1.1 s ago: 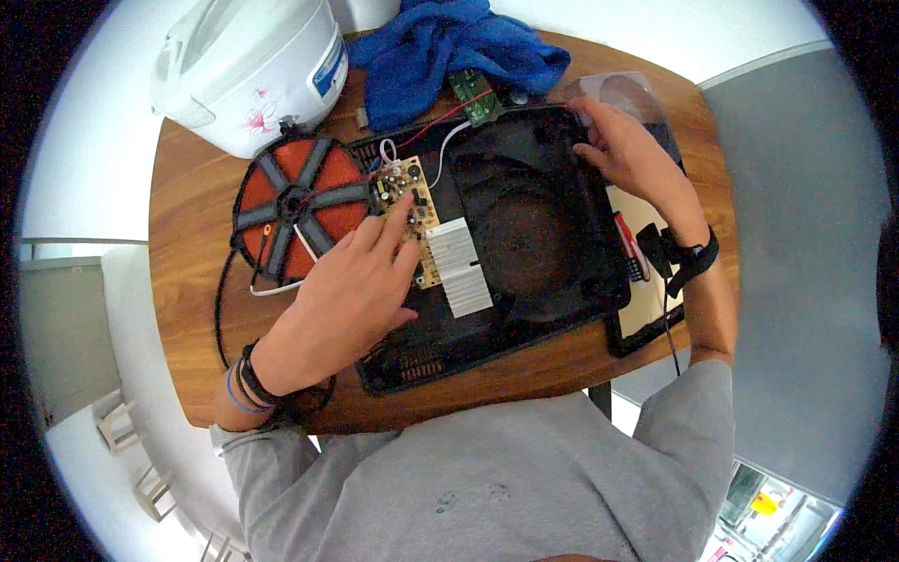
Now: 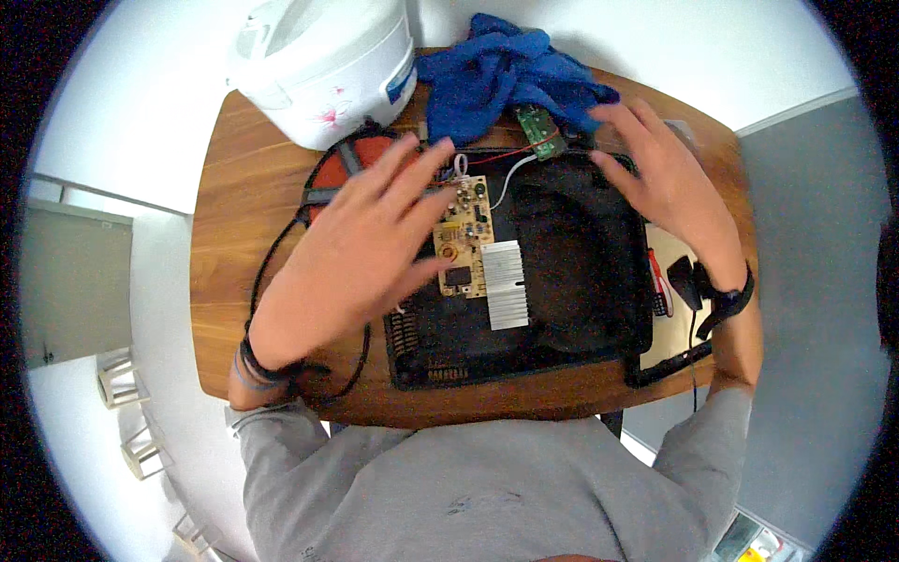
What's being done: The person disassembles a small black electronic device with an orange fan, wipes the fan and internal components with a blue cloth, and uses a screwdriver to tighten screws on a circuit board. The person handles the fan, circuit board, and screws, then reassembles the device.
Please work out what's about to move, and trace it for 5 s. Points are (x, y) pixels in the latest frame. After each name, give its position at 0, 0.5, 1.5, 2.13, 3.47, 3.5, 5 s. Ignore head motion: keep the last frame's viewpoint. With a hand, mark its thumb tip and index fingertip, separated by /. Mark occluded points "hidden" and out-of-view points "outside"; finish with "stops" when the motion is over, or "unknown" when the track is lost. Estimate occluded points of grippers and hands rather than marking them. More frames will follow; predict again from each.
white rice cooker: (327, 67) (331, 61) (266, 86) stops
left hand: (432, 263)/(452, 190) (384, 202)/(387, 124) (436, 334)/(475, 253) (441, 340)/(494, 278) (401, 306)/(479, 264) (401, 306)/(478, 264) (412, 323)/(487, 270)
right hand: (603, 160)/(597, 107) (392, 92)/(414, 25) (603, 227)/(574, 163) (600, 274)/(571, 198) (679, 203)/(679, 186) (675, 205)/(674, 189) (688, 198)/(684, 189)

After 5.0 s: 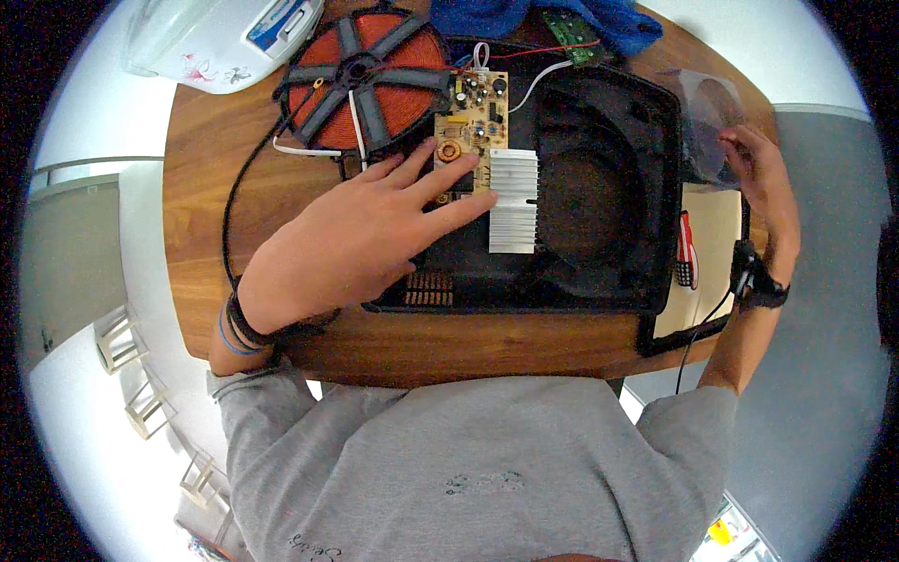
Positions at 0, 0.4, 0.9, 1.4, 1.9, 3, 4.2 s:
small metal screw: hidden hidden hidden (571, 199) (554, 192) hidden hidden
left hand: (402, 252)/(496, 193) (404, 257)/(495, 202) (403, 261)/(476, 220) (414, 256)/(473, 220) (415, 250)/(477, 213) (414, 237)/(447, 188) (410, 222)/(439, 174)
right hand: (731, 146)/(728, 136) (683, 180)/(684, 161) (612, 203)/(606, 187) (586, 201)/(578, 185) (568, 197)/(568, 182) (531, 187)/(517, 173) (499, 180)/(496, 164)

